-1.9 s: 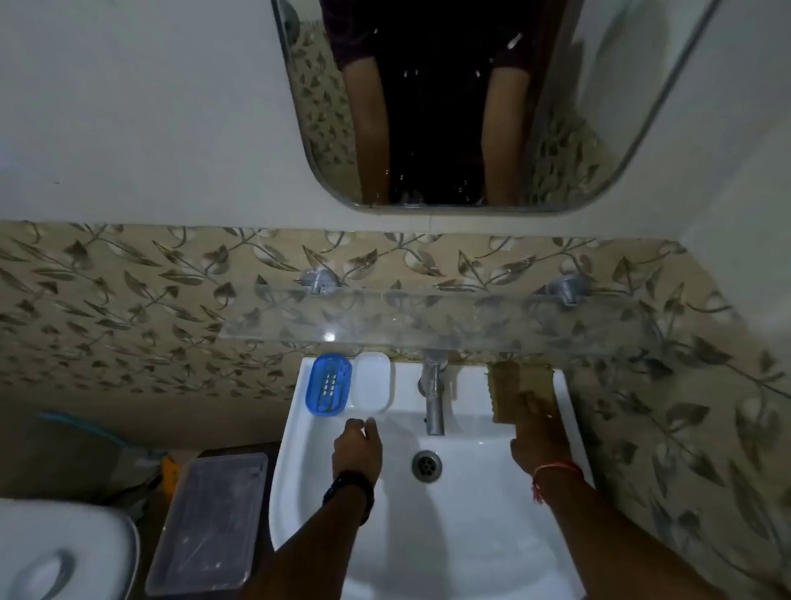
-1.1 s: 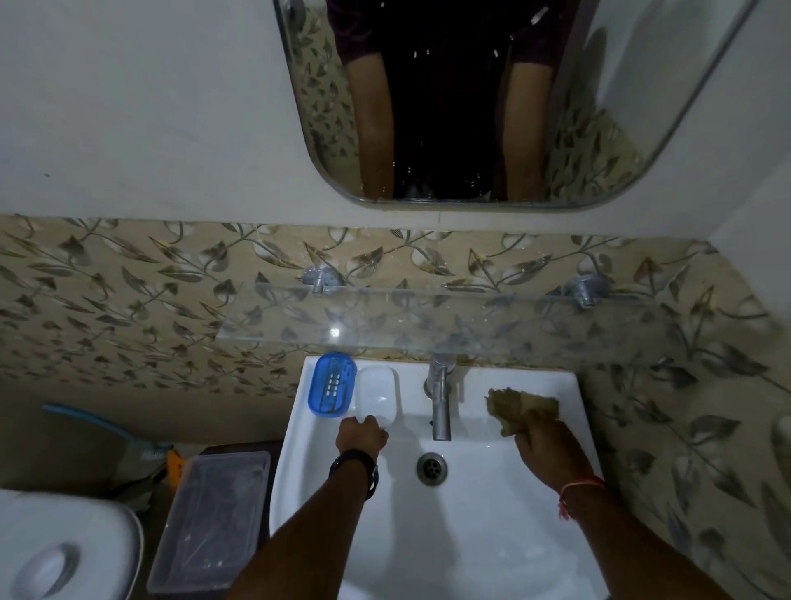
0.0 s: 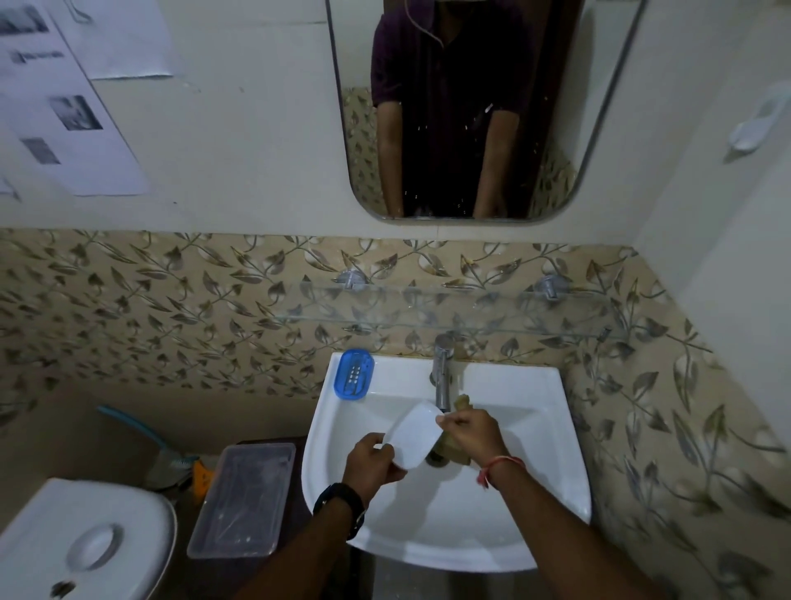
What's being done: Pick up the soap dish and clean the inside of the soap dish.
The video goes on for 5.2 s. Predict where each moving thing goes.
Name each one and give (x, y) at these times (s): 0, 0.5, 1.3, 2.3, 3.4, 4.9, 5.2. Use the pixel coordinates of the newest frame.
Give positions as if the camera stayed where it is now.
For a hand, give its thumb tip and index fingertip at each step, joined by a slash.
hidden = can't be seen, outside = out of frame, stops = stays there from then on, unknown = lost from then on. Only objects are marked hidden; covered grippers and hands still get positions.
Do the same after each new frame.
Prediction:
white soap dish lid: (414, 434) (418, 434) (397, 410) (406, 405) (425, 391) (431, 399) (415, 391)
olive-brown cloth: (455, 439) (456, 432) (489, 479) (468, 414) (426, 391) (434, 406) (478, 421)
left hand: (388, 451)/(393, 444) (391, 420)/(425, 432) (393, 413)/(388, 396) (389, 396)/(406, 399) (407, 382)/(441, 387) (414, 386)/(442, 392) (391, 382)/(420, 388)
right hand: (438, 420)/(440, 423) (440, 412)/(443, 419) (499, 475)/(489, 457) (471, 414)/(472, 415) (418, 392)/(411, 392) (426, 402)/(421, 407) (480, 411)/(468, 405)

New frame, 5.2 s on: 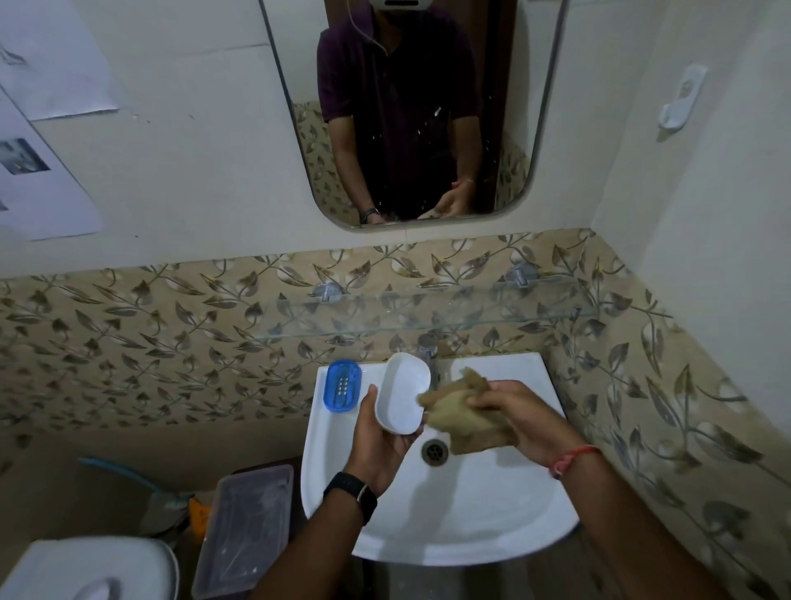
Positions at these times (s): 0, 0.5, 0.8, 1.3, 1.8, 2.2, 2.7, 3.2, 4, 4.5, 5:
white soap dish lid: (403, 393) (407, 392) (400, 392) (409, 393) (408, 388) (405, 376) (426, 395) (418, 380) (436, 404) (416, 385) (417, 391)
olive-brown cloth: (467, 413) (473, 385) (444, 412) (447, 422) (478, 410) (431, 390) (450, 372) (449, 421) (443, 362) (424, 386) (423, 387)
left hand: (378, 388)/(408, 389) (386, 382)/(423, 391) (377, 382)/(407, 385) (386, 380)/(406, 370) (420, 399)/(418, 384) (415, 381)/(405, 365) (425, 387)/(410, 367) (411, 382)/(420, 375) (438, 406)/(446, 398) (423, 398)/(431, 379) (418, 389)/(430, 378)
right hand: (468, 404)/(456, 399) (471, 373)/(468, 358) (443, 403)/(437, 387) (446, 420)/(438, 405) (478, 398)/(474, 379) (443, 429)/(425, 392) (467, 399)/(453, 363) (450, 409)/(442, 406) (458, 391)/(438, 365) (441, 423)/(429, 385) (442, 421)/(429, 385)

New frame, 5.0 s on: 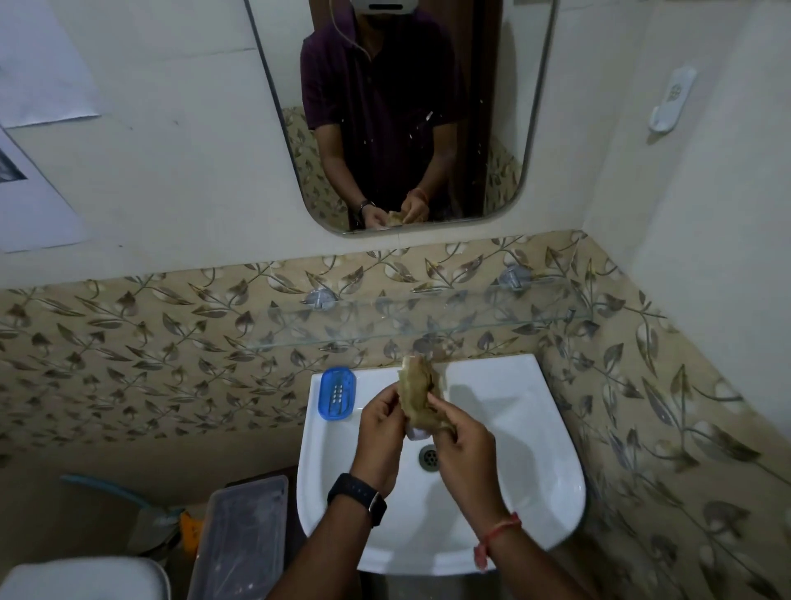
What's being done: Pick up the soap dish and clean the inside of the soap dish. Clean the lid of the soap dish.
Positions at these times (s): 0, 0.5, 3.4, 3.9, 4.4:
white soap dish lid: (414, 398) (410, 397) (377, 376) stops
olive-brown cloth: (420, 395) (434, 419) hidden hidden hidden
right hand: (440, 429)/(427, 392) (445, 441)/(432, 416) unknown

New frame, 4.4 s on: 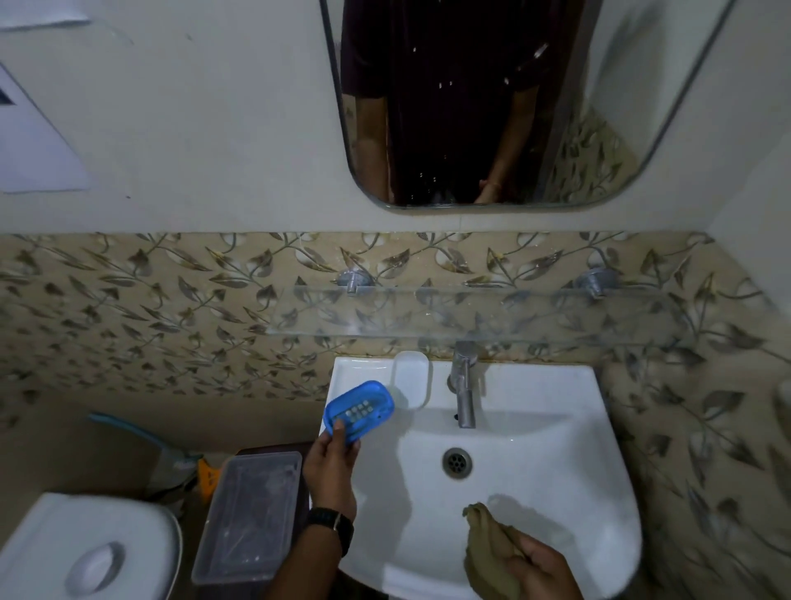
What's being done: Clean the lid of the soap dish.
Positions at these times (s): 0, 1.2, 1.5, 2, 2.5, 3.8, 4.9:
blue slotted soap dish: hidden (467, 450) (468, 453) (466, 469) (446, 430) (458, 434) (450, 433)
olive-brown cloth: hidden (488, 427) (483, 430) (470, 436) (472, 455) (484, 455) (491, 473)

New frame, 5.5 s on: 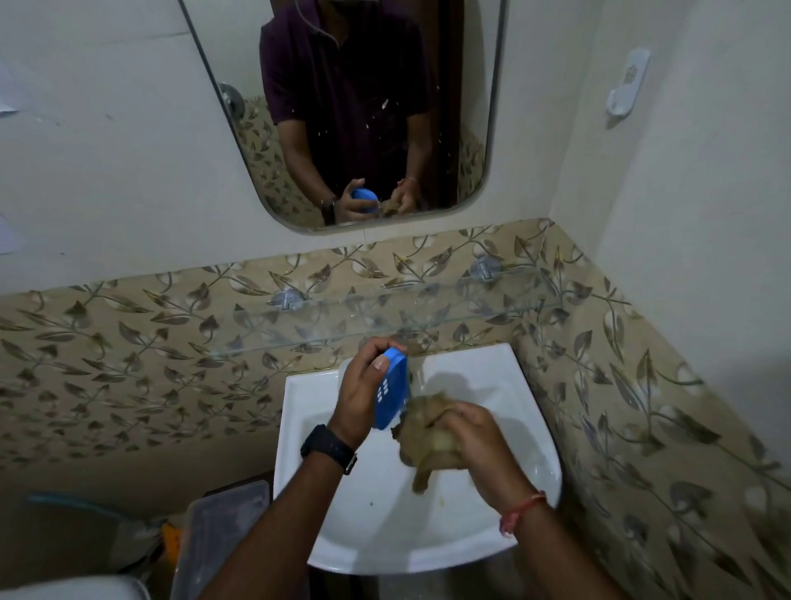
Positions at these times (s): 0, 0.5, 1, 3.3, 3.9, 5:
blue slotted soap dish: (389, 387) (426, 364) (403, 347) (474, 398) (397, 362) (402, 362)
olive-brown cloth: (428, 439) (416, 442) (419, 375) (440, 454) (439, 438) (413, 445)
left hand: (391, 355)/(405, 356) (441, 346)/(440, 343) (393, 319)/(418, 332) (499, 411)/(494, 364) (369, 307)/(406, 319) (359, 332)/(421, 342)
right hand: (435, 416)/(419, 416) (413, 413)/(411, 425) (406, 379)/(403, 383) (435, 421)/(432, 424) (431, 423)/(425, 401) (419, 393)/(398, 399)

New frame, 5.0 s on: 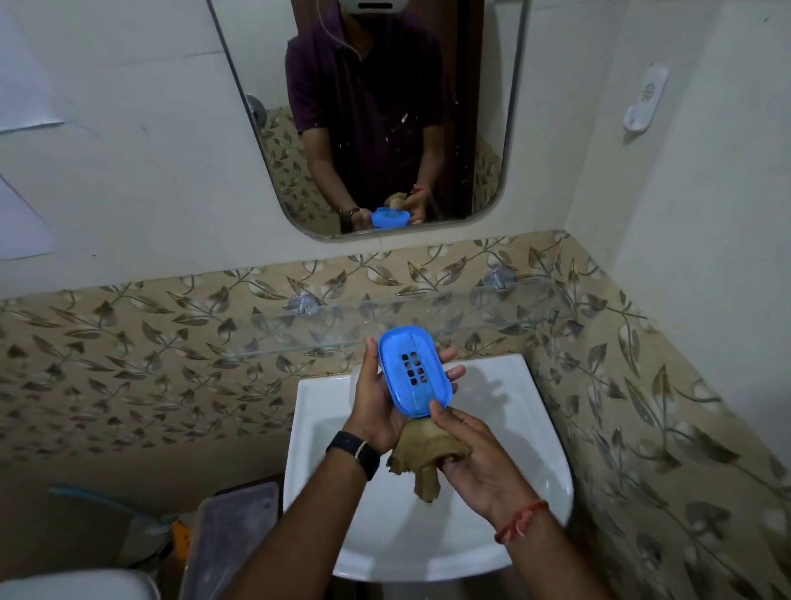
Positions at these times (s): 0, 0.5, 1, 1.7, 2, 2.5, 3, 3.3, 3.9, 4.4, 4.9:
blue slotted soap dish: (414, 370) (406, 377) (396, 382) (403, 370) (417, 392) (410, 388) (411, 391) (399, 375) (411, 374) (431, 365) (434, 359)
olive-brown cloth: (424, 453) (459, 385) (414, 367) (410, 393) (427, 353) (409, 356) (413, 342) (455, 410) (439, 462) (429, 418) (441, 408)
left hand: (373, 339)/(433, 350) (368, 336)/(422, 343) (377, 339)/(428, 348) (382, 332)/(427, 342) (396, 340)/(440, 347) (386, 336)/(430, 341) (389, 335)/(435, 344) (371, 327)/(414, 328) (403, 332)/(427, 324) (425, 333)/(443, 321) (427, 324)/(444, 305)
right hand: (431, 401)/(410, 406) (444, 371)/(455, 354) (396, 386)/(408, 349) (419, 402)/(408, 393) (431, 357)/(425, 341) (417, 374)/(403, 360) (426, 363)/(411, 350) (462, 410)/(452, 412) (444, 446)/(424, 444) (440, 413)/(431, 418) (445, 406)/(433, 402)

